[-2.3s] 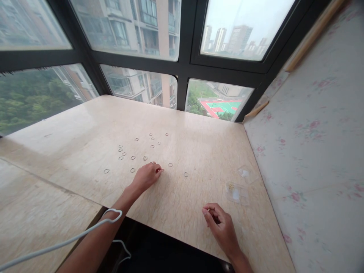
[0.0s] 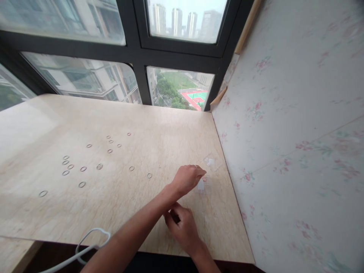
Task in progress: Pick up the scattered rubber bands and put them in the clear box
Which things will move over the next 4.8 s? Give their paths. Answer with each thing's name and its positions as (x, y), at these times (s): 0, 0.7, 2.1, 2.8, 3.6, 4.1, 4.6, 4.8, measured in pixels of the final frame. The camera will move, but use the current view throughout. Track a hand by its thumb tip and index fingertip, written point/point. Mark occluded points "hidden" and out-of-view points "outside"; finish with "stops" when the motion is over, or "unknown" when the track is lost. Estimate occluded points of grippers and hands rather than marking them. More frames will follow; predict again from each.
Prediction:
small rubber band: (129, 134) (129, 134) (135, 138) (146, 142) (209, 171) hidden hidden hidden
right hand: (166, 214)/(165, 216) (149, 189)/(152, 190) (136, 139)/(139, 141) (143, 143)/(147, 144) (209, 172)/(210, 171) (213, 181)/(213, 179) (224, 193)/(220, 198) (226, 193)/(222, 201)

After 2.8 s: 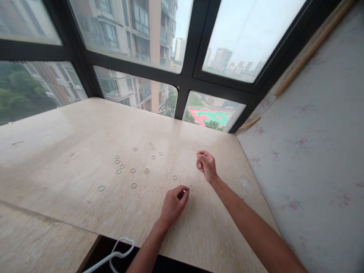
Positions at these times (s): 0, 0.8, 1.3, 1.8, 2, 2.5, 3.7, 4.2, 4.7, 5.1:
small rubber band: (197, 154) (256, 191) hidden hidden hidden hidden hidden hidden hidden hidden
small rubber band: (154, 157) (154, 157) (154, 157) (154, 157) (154, 157) (154, 157) (159, 162) (209, 171) (250, 198) (249, 199)
left hand: (188, 191)/(189, 193) (190, 192)/(188, 192) (191, 192)/(188, 192) (173, 167)/(170, 168) (158, 156)/(156, 155) (153, 158)/(152, 158) (159, 163)/(158, 164) (208, 173)/(205, 174) (250, 198)/(249, 200) (249, 197)/(249, 201)
right hand: (197, 155)/(197, 156) (261, 192)/(256, 191) (261, 202)/(254, 200) (273, 216)/(264, 222) (275, 217)/(267, 225) (273, 216)/(266, 226) unknown

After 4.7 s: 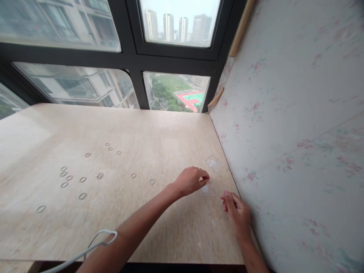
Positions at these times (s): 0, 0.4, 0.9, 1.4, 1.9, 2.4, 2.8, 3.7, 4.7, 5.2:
small rubber band: (82, 180) (82, 180) (82, 180) (82, 180) (82, 180) (85, 182) (88, 179) (102, 177) (209, 181) hidden
left hand: (208, 181)/(209, 183) (208, 180)/(209, 184) (176, 194)/(179, 196) (125, 210)/(131, 210) (120, 209)/(126, 208) (120, 209)/(126, 207) (120, 208)/(125, 206) (119, 205)/(125, 204) (124, 204)/(126, 202) (125, 203)/(128, 203)
right hand: (226, 193)/(222, 202) (226, 193)/(223, 201) (227, 193)/(224, 200) (191, 197)/(189, 204) (77, 187)/(80, 178) (80, 183)/(92, 181) (91, 180)/(96, 181) (98, 181)/(105, 179) (210, 183)/(211, 184) (224, 195)/(224, 191)

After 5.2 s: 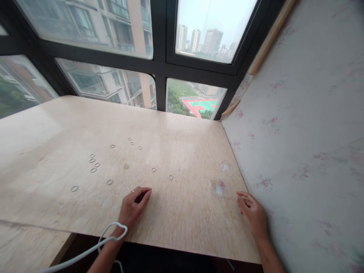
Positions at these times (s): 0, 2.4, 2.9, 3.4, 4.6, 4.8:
small rubber band: (112, 146) (176, 152) (227, 181) hidden hidden hidden
left hand: (151, 192)/(152, 192) (175, 152)/(173, 154) (227, 179)/(226, 183) (197, 179)/(200, 179) (149, 189)/(152, 190) (148, 189)/(152, 189)

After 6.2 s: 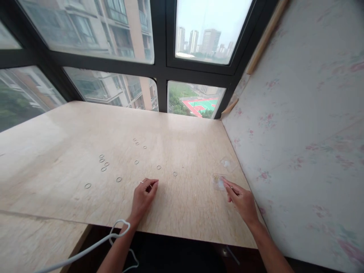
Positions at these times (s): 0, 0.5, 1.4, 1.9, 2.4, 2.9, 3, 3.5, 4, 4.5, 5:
small rubber band: (159, 168) (158, 168) (177, 167) (222, 181) hidden hidden hidden hidden hidden hidden hidden
small rubber band: (144, 147) (144, 147) (144, 147) (144, 147) (144, 147) (144, 147) (144, 147) (144, 152) (147, 160) (217, 181) hidden
left hand: (157, 183)/(159, 183) (156, 168)/(157, 168) (176, 167)/(174, 171) (219, 181)/(221, 182) (179, 176)/(181, 176) (146, 187)/(150, 186) (145, 186)/(150, 185) (146, 188)/(150, 185) (145, 187)/(149, 185) (147, 186)/(148, 184) (143, 189)/(144, 188)
right hand: (227, 185)/(224, 180) (224, 205)/(220, 200) (228, 201)/(223, 196) (228, 200)/(223, 197) (226, 201)/(223, 197) (150, 162)/(150, 159) (146, 157)/(146, 153) (144, 153)/(147, 154) (146, 159)/(150, 162) (219, 181)/(219, 184) (219, 187)/(216, 186)

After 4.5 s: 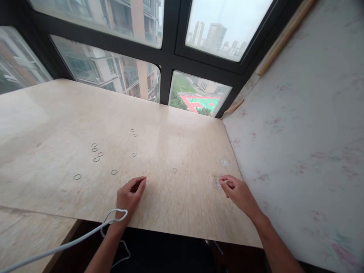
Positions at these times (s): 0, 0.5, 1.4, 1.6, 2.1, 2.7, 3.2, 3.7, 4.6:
small rubber band: (100, 154) (100, 154) (101, 158) (103, 156) (136, 152) (219, 181) hidden hidden hidden
small rubber band: (135, 134) (135, 134) (135, 134) (135, 134) (135, 134) (135, 134) (135, 134) (135, 134) (154, 143)
left hand: (146, 181)/(146, 179) (141, 184)/(141, 183) (98, 157)/(100, 158) (101, 154)/(102, 160) (135, 150)/(134, 154) (219, 181)/(219, 185) (195, 175)/(199, 175) (177, 183)/(182, 184) (176, 184)/(182, 182)
right hand: (221, 181)/(219, 183) (219, 187)/(215, 185) (205, 200)/(204, 195) (205, 199)/(204, 195) (206, 196)/(202, 194) (209, 195)/(204, 193) (210, 194)/(205, 193) (148, 145)/(147, 142) (154, 143)/(154, 145)

